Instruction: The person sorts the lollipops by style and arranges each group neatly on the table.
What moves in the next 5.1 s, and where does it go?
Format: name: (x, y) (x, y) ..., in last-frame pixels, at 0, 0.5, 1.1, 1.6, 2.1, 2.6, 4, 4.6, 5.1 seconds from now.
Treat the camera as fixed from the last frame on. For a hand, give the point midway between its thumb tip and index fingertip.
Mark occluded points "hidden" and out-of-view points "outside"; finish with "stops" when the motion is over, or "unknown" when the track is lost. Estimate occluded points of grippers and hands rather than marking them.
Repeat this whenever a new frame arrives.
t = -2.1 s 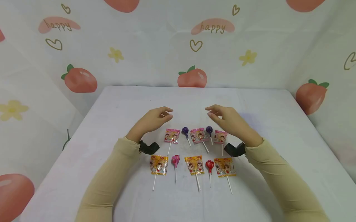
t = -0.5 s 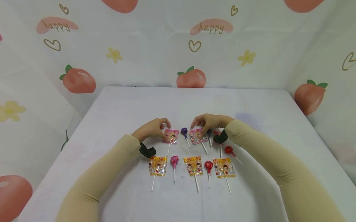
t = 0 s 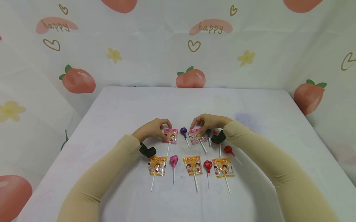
flat lollipop in pink wrapper: (170, 136) (169, 134) (168, 127) (164, 102) (164, 103) (166, 108) stops
left hand: (168, 135) (166, 134) (165, 124) (158, 97) (157, 98) (160, 103) (160, 108) stops

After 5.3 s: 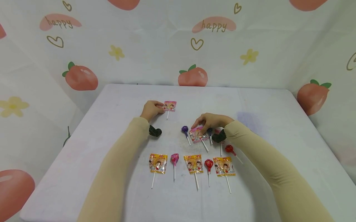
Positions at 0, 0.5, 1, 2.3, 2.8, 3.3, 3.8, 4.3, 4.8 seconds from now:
flat lollipop in pink wrapper: (198, 135) (198, 135) (198, 134) (196, 109) (192, 101) (189, 101) (185, 103) (182, 105) (182, 106)
right hand: (194, 133) (195, 132) (194, 131) (194, 105) (193, 96) (189, 97) (189, 99) (185, 101) (185, 102)

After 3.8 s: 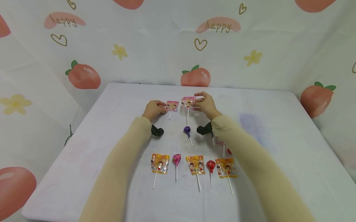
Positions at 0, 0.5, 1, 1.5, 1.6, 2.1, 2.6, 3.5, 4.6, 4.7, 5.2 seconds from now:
right hand: (191, 99) (188, 101) (188, 102) (189, 103) (188, 104) (189, 106) stops

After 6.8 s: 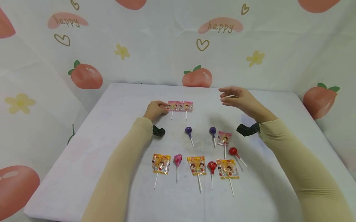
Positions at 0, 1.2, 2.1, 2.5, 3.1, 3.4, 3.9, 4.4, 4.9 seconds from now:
flat lollipop in pink wrapper: (224, 139) (224, 139) (224, 138) (224, 138) (225, 138) (226, 137) (227, 133) (231, 127) (233, 123)
right hand: (220, 96) (227, 136) (225, 138) (225, 138) (225, 138) (226, 137) (229, 132) (231, 125) (234, 120)

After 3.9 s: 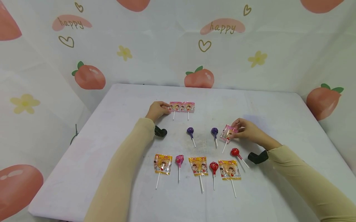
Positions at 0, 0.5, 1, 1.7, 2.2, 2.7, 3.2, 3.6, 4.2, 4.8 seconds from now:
flat lollipop in pink wrapper: (229, 133) (233, 128) (235, 124) (230, 100) (215, 89) (207, 91) (202, 99) (200, 105) stops
right hand: (230, 133) (233, 126) (236, 121) (233, 96) (219, 83) (210, 85) (204, 95) (202, 100) (202, 103) (202, 105)

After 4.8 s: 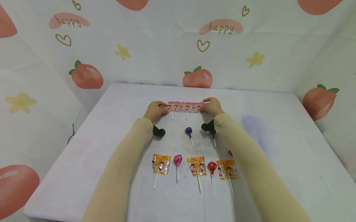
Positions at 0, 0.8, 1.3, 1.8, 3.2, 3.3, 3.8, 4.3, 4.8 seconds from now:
right hand: (201, 105) (200, 105) (201, 105) (214, 94) (246, 160) (244, 164) (233, 167) (228, 170) (228, 170)

